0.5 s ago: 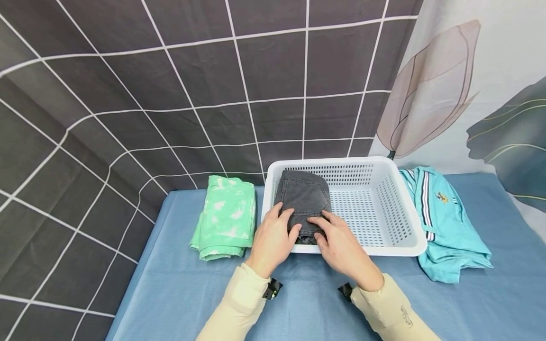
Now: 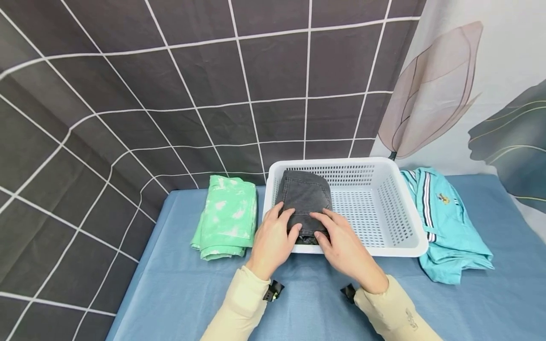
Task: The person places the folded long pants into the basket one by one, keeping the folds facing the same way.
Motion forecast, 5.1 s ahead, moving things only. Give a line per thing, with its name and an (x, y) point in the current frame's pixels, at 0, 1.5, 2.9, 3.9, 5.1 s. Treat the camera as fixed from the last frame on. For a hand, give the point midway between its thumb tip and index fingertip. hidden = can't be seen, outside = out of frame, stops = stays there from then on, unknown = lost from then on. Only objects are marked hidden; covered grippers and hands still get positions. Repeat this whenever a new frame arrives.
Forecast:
left hand: (300, 218) (310, 219) (340, 233) (346, 238) (360, 254)
right hand: (317, 224) (333, 222) (378, 213) (419, 208) (440, 210)

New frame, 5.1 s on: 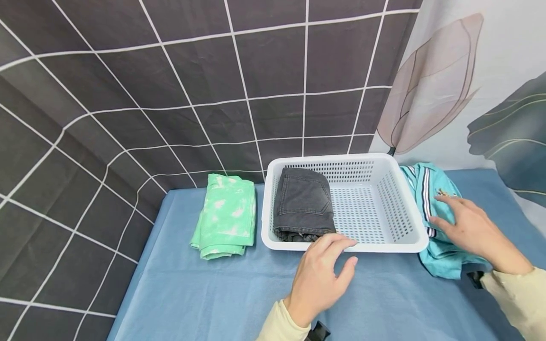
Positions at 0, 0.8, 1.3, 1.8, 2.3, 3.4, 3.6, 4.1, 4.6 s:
folded turquoise pants with striped waistband: (449, 221) (449, 221) (448, 222) (448, 226) (450, 231) (454, 253) (455, 255) (456, 262) (457, 263)
left hand: (361, 251) (360, 264) (362, 268) (362, 269) (362, 270) (375, 273) (379, 274) (391, 280) (424, 288)
right hand: (440, 206) (442, 213) (443, 220) (447, 228) (450, 234) (456, 259) (456, 262) (455, 269) (472, 237)

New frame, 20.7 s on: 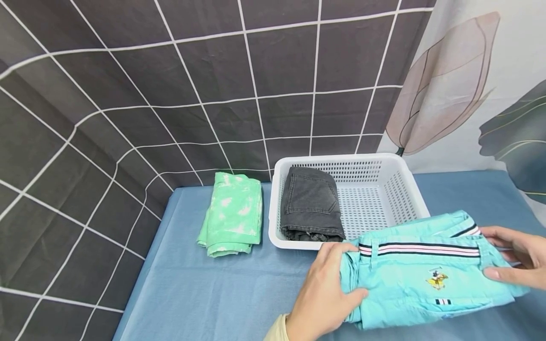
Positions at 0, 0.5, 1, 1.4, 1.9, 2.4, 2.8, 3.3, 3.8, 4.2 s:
folded turquoise pants with striped waistband: (432, 272) (424, 262) (418, 256) (415, 249) (410, 243) (406, 237) (404, 232) (402, 226) (399, 222) (396, 220)
left hand: (368, 271) (366, 263) (364, 258) (365, 254) (364, 249) (360, 246) (359, 249) (358, 244) (359, 241) (360, 240)

